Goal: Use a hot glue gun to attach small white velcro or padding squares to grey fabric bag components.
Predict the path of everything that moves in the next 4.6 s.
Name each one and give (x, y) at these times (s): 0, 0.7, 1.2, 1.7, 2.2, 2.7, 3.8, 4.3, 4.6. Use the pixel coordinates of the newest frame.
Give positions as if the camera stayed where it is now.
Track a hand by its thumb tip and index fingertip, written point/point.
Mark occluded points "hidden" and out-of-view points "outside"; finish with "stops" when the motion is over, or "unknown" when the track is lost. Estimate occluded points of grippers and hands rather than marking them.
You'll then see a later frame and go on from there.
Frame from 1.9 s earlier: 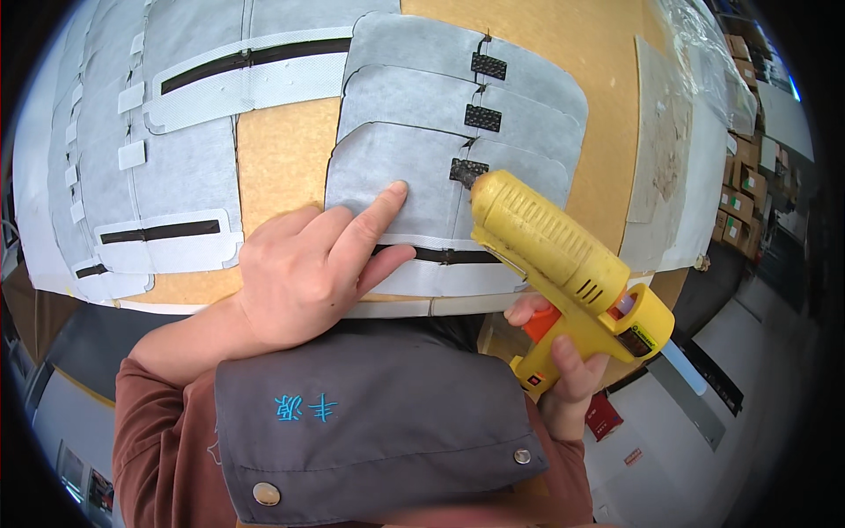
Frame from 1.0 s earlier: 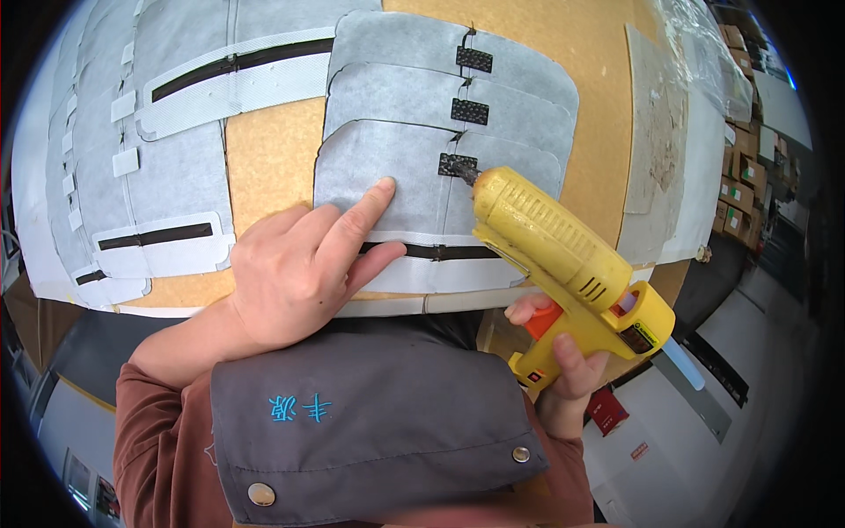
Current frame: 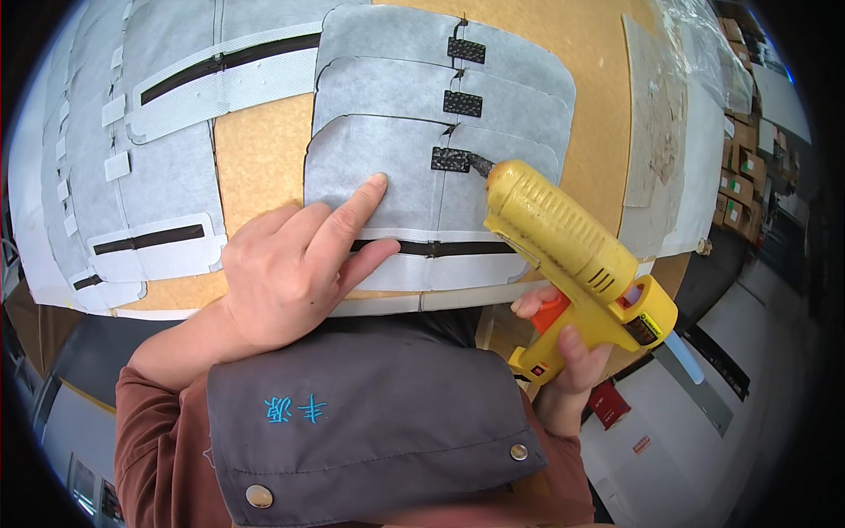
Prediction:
yellow hot glue gun: (581, 269) (571, 275) (576, 270) (578, 268) (569, 262) (575, 272) (567, 268) (713, 281) (692, 232)
left hand: (367, 247)/(375, 179) (367, 247)/(378, 178) (369, 246)/(381, 178) (366, 248)/(377, 179) (371, 247)/(383, 177) (373, 245)/(383, 177) (372, 242)/(383, 176) (360, 232)/(372, 174) (359, 231)/(361, 174)
right hand: (558, 333)/(563, 266) (555, 340)/(564, 265) (555, 335)/(565, 264) (557, 333)/(564, 264) (551, 331)/(559, 257) (554, 336)/(567, 261) (553, 333)/(563, 261) (702, 317)/(699, 281) (692, 264)/(679, 234)

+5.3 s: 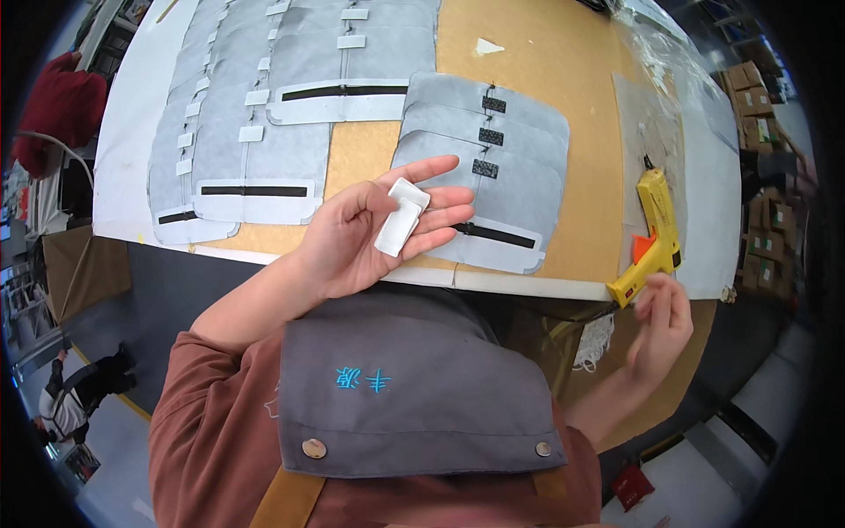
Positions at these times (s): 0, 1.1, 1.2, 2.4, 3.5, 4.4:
bunch of white padding squares: (401, 216) (436, 223) (436, 222) (439, 213) hidden hidden
small white padding square: hidden hidden hidden (474, 232) (486, 178) (486, 176)
left hand: (398, 205)/(450, 164) (430, 166)/(472, 179) (430, 167)/(470, 181) (473, 232)/(466, 232) (454, 192)/(460, 177) (439, 199)/(479, 176)
right hand: (665, 299)/(649, 288) (455, 238)/(468, 221) (458, 237)/(470, 222) (485, 237)/(492, 228) (501, 185)/(508, 184) (485, 222)/(492, 185)

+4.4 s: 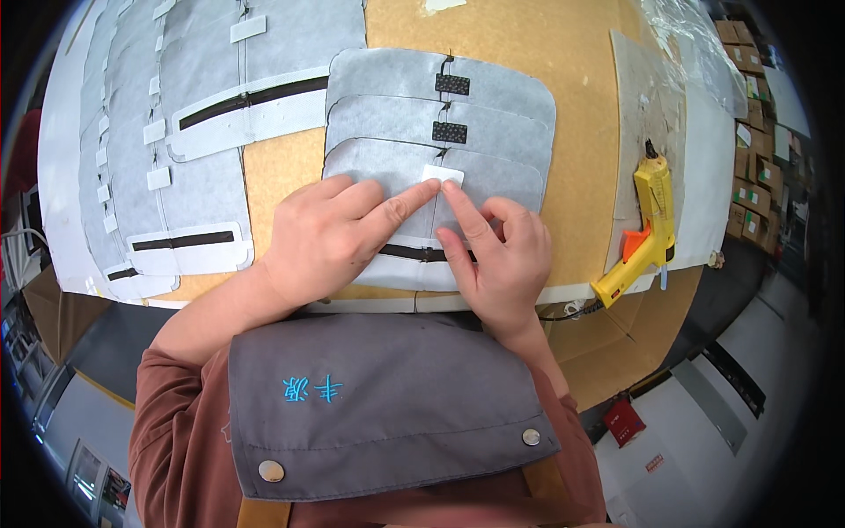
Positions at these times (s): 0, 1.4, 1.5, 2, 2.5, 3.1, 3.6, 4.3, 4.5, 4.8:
yellow hot glue gun: (657, 222) (657, 222) (657, 222) (657, 222) (647, 218) (710, 264) (695, 240) (570, 233) stops
left hand: (387, 212)/(432, 184) (385, 208)/(438, 174) (386, 214)/(435, 177) (402, 199)/(433, 174) (375, 196)/(399, 158) (339, 141)/(372, 146) (367, 170)/(378, 166) (373, 185)/(380, 145) stops
right hand: (445, 232)/(450, 193) (451, 222)/(459, 181) (446, 222)/(454, 180) (457, 214)/(471, 175) (610, 245)/(635, 260) (645, 283)/(672, 267) (651, 308)/(665, 225) (556, 304)/(562, 231) stops

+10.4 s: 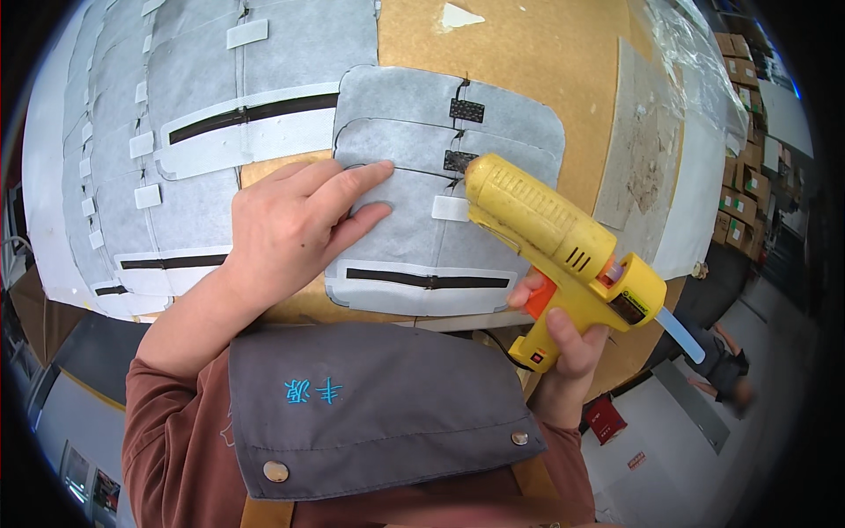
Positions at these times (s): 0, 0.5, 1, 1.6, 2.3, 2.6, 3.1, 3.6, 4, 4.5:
yellow hot glue gun: (565, 255) (570, 265) (565, 258) (575, 266) (557, 265) (559, 264) (564, 257) (659, 233) (661, 204) (661, 221)
bunch of white padding squares: hidden hidden hidden hidden hidden hidden hidden (273, 211) (326, 274) (359, 284)
right hand: (547, 316)/(555, 253) (549, 324)/(559, 260) (551, 316)/(558, 255) (554, 322)/(554, 273) (542, 322)/(551, 262) (544, 322)/(554, 261) (549, 314)/(562, 253) (659, 257)/(645, 230) (659, 234)/(643, 221) (474, 293)/(504, 290)

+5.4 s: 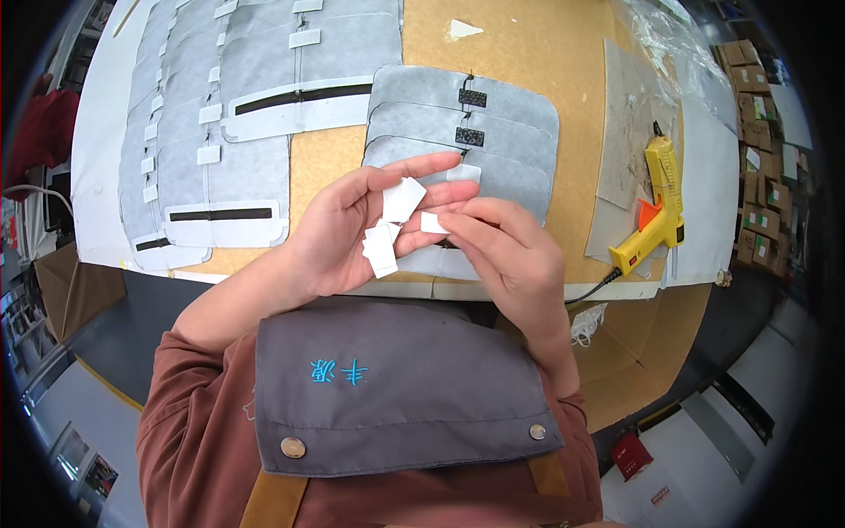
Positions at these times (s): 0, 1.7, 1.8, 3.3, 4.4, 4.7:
bunch of white padding squares: (392, 223) hidden hidden hidden hidden (425, 193)
small white padding square: (434, 223) (470, 136) stops
left hand: (396, 171)/(453, 165) (430, 159)/(459, 140) (430, 160)/(459, 139) (427, 170)/(462, 141) (464, 149)/(477, 124) (426, 126)/(470, 146)
right hand: (453, 242)/(453, 217) (506, 146)/(513, 139) (507, 153)/(513, 142) (478, 187)/(490, 145) (483, 182)/(509, 146) (420, 239)/(431, 213)

